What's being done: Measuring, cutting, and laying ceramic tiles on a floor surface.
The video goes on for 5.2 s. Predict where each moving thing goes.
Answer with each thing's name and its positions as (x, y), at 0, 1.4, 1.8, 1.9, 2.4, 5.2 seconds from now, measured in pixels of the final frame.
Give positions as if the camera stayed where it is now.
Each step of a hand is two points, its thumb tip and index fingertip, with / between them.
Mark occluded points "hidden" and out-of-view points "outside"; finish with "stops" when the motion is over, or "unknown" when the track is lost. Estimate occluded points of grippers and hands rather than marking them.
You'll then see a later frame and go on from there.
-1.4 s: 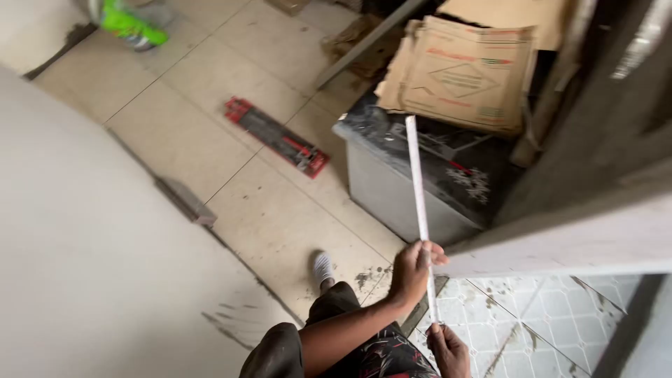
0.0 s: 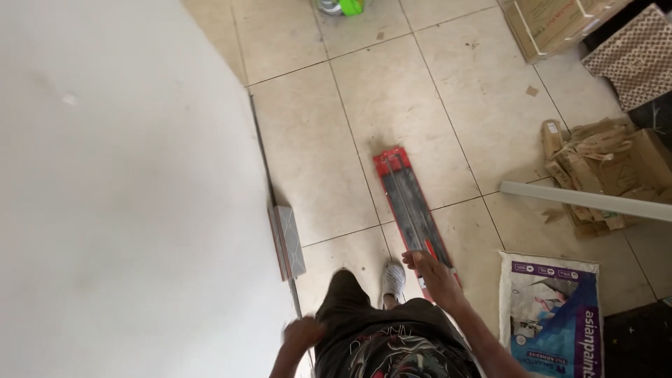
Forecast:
grey patterned ceramic tile: (293, 240) (293, 240) (293, 240) (293, 240) (293, 240) (279, 173)
right hand: (420, 256)/(408, 254) (394, 152)/(385, 148) unknown

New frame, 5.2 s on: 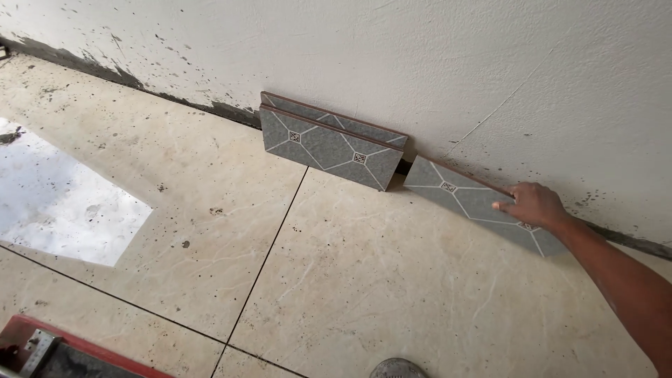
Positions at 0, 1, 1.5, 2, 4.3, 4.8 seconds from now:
grey patterned ceramic tile: (486, 208) (477, 188) (477, 188) (477, 188) hidden hidden
grey patterned ceramic tile: (328, 149) (328, 149) (324, 154) (318, 178) outside outside
right hand: (493, 211)/(507, 196) (454, 161)/(451, 159) (359, 184)/(361, 155) (346, 197)/(360, 193) (243, 368)/(246, 358) outside

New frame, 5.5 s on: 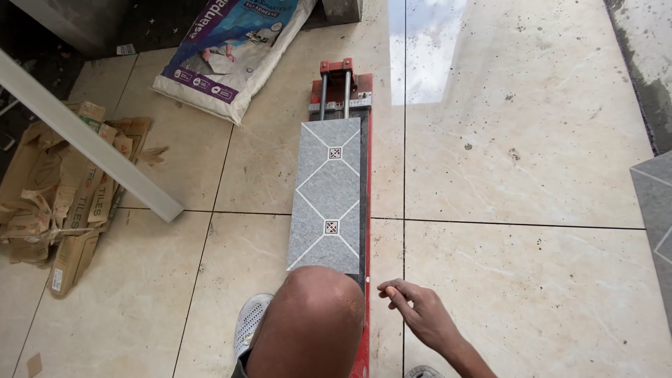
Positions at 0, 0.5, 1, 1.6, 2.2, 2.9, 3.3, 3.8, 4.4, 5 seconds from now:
white and green tape measure: hidden (246, 179) (325, 246) (270, 297) (264, 267) (268, 262) stops
left hand: (90, 328)/(85, 332) (221, 208)/(217, 219) (308, 260)/(307, 203) (271, 295)/(280, 281) (273, 266)/(276, 268) stops
right hand: (388, 287)/(382, 289) (362, 261)/(353, 248) (326, 225)/(318, 232) (288, 295)/(286, 307) (321, 275)/(326, 265) (315, 277)/(313, 259) stops

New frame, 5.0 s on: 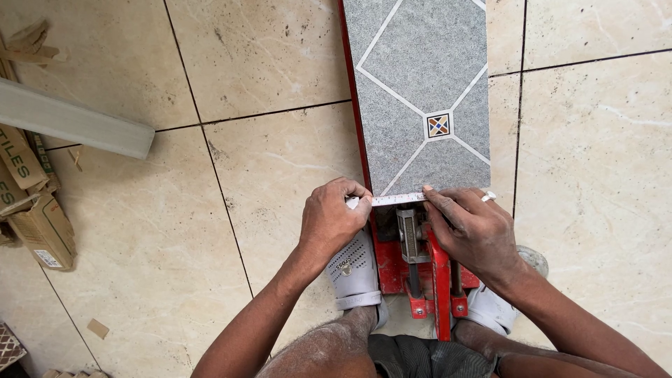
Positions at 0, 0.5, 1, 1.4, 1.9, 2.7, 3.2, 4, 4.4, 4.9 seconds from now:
white and green tape measure: (353, 203) (354, 204) (356, 204) (356, 205) (357, 206) (373, 24) outside outside stops
left hand: (366, 201)/(367, 202) (369, 200)/(366, 204) (369, 201)/(367, 205) (367, 200)/(365, 203) (364, 199)/(363, 200) (409, 25)/(408, 27) outside outside outside outside
right hand: (430, 210)/(426, 193) (428, 210)/(426, 198) (428, 209)/(430, 201) (424, 206)/(426, 198) (425, 201)/(426, 195) (607, 4)/outside outside outside outside outside

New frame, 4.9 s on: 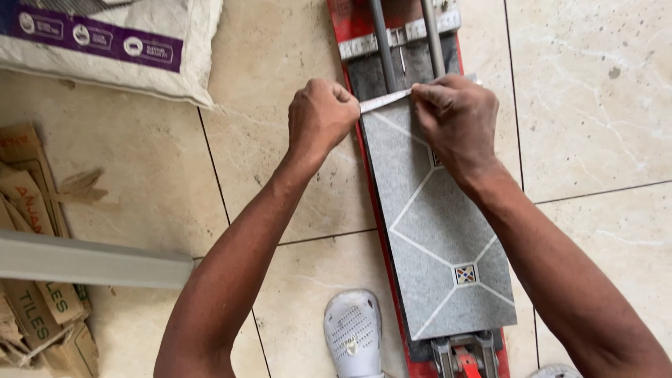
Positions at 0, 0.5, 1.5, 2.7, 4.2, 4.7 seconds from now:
white and green tape measure: (349, 109) (352, 102) (296, 219) stops
grey patterned ceramic tile: (441, 212) (441, 212) (389, 222) (412, 173) (419, 165) (418, 165)
left hand: (347, 104)/(347, 119) (344, 102)/(350, 111) (328, 221)/(336, 221) (385, 204)/(348, 181) (394, 173)/(366, 151) (391, 174)/(365, 152)
right hand: (417, 96)/(417, 97) (416, 86)/(414, 85) (443, 212)/(441, 224) (482, 251)/(497, 206) (465, 267)/(480, 215) (466, 266)/(479, 214)

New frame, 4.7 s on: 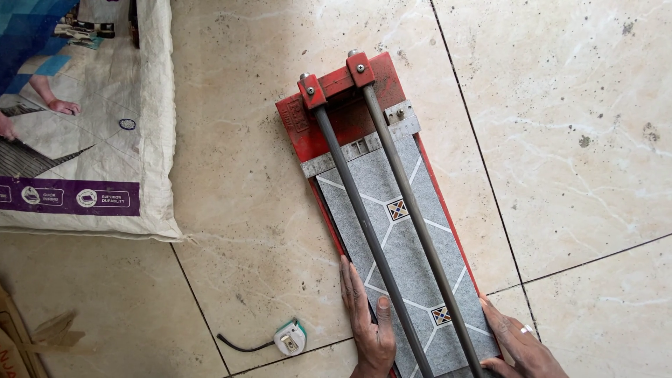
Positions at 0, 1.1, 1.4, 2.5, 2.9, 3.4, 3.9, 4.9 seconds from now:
grey patterned ceramic tile: (408, 262) (408, 265) (407, 267) (404, 249) stops
red tile cutter's sliding handle: hidden hidden hidden outside outside outside outside (390, 226)
left hand: (381, 298)/(350, 268) (378, 294)/(349, 267) (378, 294)/(349, 267) (385, 308)/(350, 278) (383, 304)/(350, 272) (375, 295)/(345, 264) (372, 290)/(344, 263) (363, 287)/(338, 268)
right hand: (479, 362)/(481, 298) (499, 343)/(484, 304) (495, 349)/(482, 308) outside outside outside outside (385, 229)/(399, 224)

